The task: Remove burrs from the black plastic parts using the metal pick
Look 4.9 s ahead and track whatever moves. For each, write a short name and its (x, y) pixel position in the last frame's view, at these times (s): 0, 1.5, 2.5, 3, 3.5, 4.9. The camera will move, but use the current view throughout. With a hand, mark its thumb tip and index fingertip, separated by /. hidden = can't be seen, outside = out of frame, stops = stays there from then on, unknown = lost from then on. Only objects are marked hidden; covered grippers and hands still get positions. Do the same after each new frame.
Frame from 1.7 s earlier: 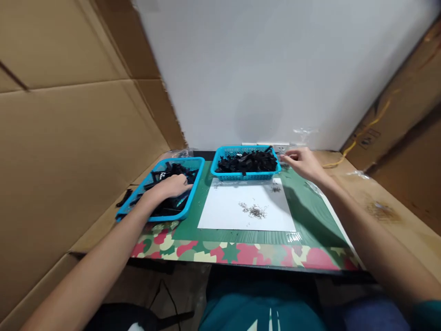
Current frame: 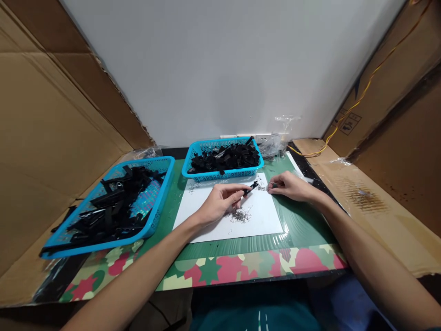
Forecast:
black plastic strip part: (250, 188) (247, 199) (253, 201) (252, 202) stops
thin metal pick: hidden (257, 200) (270, 188) (266, 192) (265, 192) (265, 195)
left hand: (247, 192)/(250, 190) (254, 203)/(252, 207) (251, 202)/(256, 198) (251, 202)/(252, 210) (251, 200)/(250, 212) (249, 198)/(245, 216)
right hand: (267, 191)/(270, 193) (252, 202)/(254, 208) (258, 194)/(268, 195) (257, 198)/(265, 202) stops

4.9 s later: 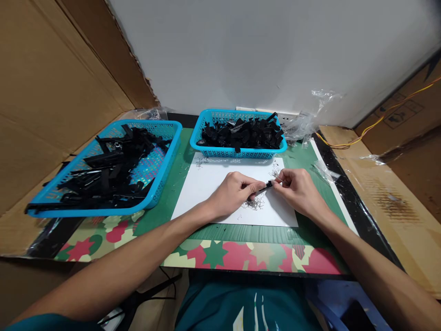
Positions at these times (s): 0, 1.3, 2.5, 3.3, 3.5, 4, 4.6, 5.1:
black plastic strip part: (265, 187) (265, 185) (262, 189) (266, 185) (266, 186) (264, 186) (258, 164) (257, 164)
thin metal pick: (281, 182) (279, 178) (280, 180) (286, 169) (286, 168) (285, 170) (286, 174) (288, 176)
left hand: (266, 183)/(256, 201) (267, 184)/(258, 200) (266, 185)/(257, 201) (266, 186)/(262, 199) (265, 186)/(259, 200) (265, 179)/(255, 200) (260, 175)/(262, 175) (258, 172)/(259, 179)
right hand: (274, 183)/(278, 189) (272, 177)/(274, 184) (273, 179)/(279, 189) (273, 172)/(277, 178) (273, 173)/(278, 179) (274, 171)/(277, 177) (280, 177)/(281, 181) (279, 178)/(281, 183)

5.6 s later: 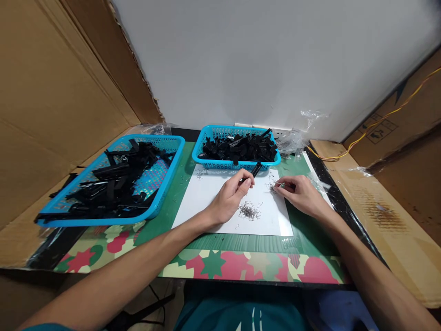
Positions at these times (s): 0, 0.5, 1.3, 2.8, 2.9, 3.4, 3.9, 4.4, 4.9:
black plastic strip part: (252, 175) (256, 177) (257, 179) (262, 187) (262, 187) (259, 185) (260, 181) (265, 185) (264, 193)
thin metal pick: (283, 186) (268, 198) (273, 191) (263, 213) (263, 213) (266, 217) (279, 210) (277, 215) (280, 208)
left hand: (253, 180)/(252, 187) (257, 186)/(259, 190) (259, 191)/(262, 193) (261, 194)/(256, 203) (260, 194)/(256, 203) (259, 190)/(256, 200) (261, 194)/(256, 167) (262, 199)/(266, 179) (259, 193)/(272, 191)
right hand: (275, 188)/(275, 191) (264, 200)/(262, 205) (266, 192)/(264, 193) (268, 199)/(259, 201) (268, 201)/(258, 201) (265, 203)/(257, 206) (271, 193)/(266, 197) (268, 199)/(270, 209) (271, 194)/(265, 192)

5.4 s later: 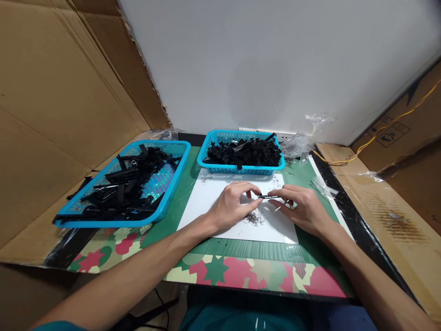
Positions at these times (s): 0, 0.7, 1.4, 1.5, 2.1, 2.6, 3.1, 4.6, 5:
black plastic strip part: (269, 197) (263, 201) (261, 203) (261, 203) (238, 168) hidden hidden hidden hidden
black plastic strip part: hidden hidden hidden hidden hidden hidden hidden (240, 169) (255, 184)
thin metal pick: (279, 200) (276, 186) (272, 187) (272, 188) hidden hidden hidden (291, 184) (286, 192)
left hand: (261, 199)/(261, 196) (262, 206)/(264, 201) (262, 206)/(260, 210) (262, 206)/(262, 207) (248, 168)/(245, 163) (225, 143)/(224, 142) (167, 169)/(169, 164) (237, 166)/(236, 154) (255, 174)/(260, 165)
right hand: (274, 198)/(268, 196) (268, 191)/(271, 190) (264, 194)/(266, 200) (264, 195)/(266, 200) (299, 174)/(293, 174) (285, 193)/(288, 197) (287, 195)/(288, 198) (287, 184)/(287, 188) (277, 194)/(276, 197)

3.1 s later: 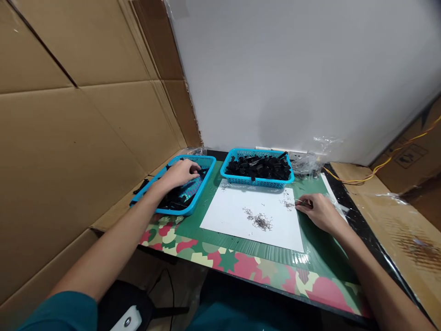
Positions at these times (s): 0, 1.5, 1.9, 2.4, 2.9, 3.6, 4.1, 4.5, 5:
black plastic strip part: hidden (252, 176) (264, 189) (253, 186) (268, 198) (261, 202) (269, 191) (269, 190) (267, 188)
thin metal pick: hidden (297, 193) (294, 201) (287, 203) (292, 194) hidden hidden hidden hidden
left hand: (199, 175)/(201, 171) (250, 173)/(250, 164) (265, 182)/(269, 175) (259, 179)/(265, 173) (276, 202)/(278, 202) (274, 202)/(273, 204) (274, 203)/(280, 190) stops
right hand: (297, 205)/(297, 208) (292, 192)/(294, 197) (286, 202)/(285, 206) (280, 206)/(281, 208) (278, 197)/(281, 201) (277, 204)/(273, 204) (284, 198)/(284, 199) (275, 201)/(275, 202) (279, 202)/(280, 203)

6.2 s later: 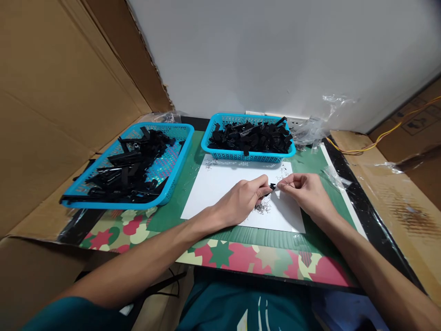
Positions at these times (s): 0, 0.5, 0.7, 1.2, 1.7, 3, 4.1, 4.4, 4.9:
thin metal pick: hidden (284, 185) (284, 185) (284, 185) hidden (292, 177) (287, 183) stops
left hand: (270, 189)/(263, 198) (270, 189)/(263, 198) (269, 190)/(262, 198) (268, 191)/(260, 198) (269, 189)/(258, 197) stops
right hand: (276, 185)/(279, 189) (277, 186)/(277, 189) (277, 186)/(276, 189) (276, 186)/(277, 191) (290, 172)/(287, 175) (278, 173)/(281, 179) (280, 185)/(277, 189) stops

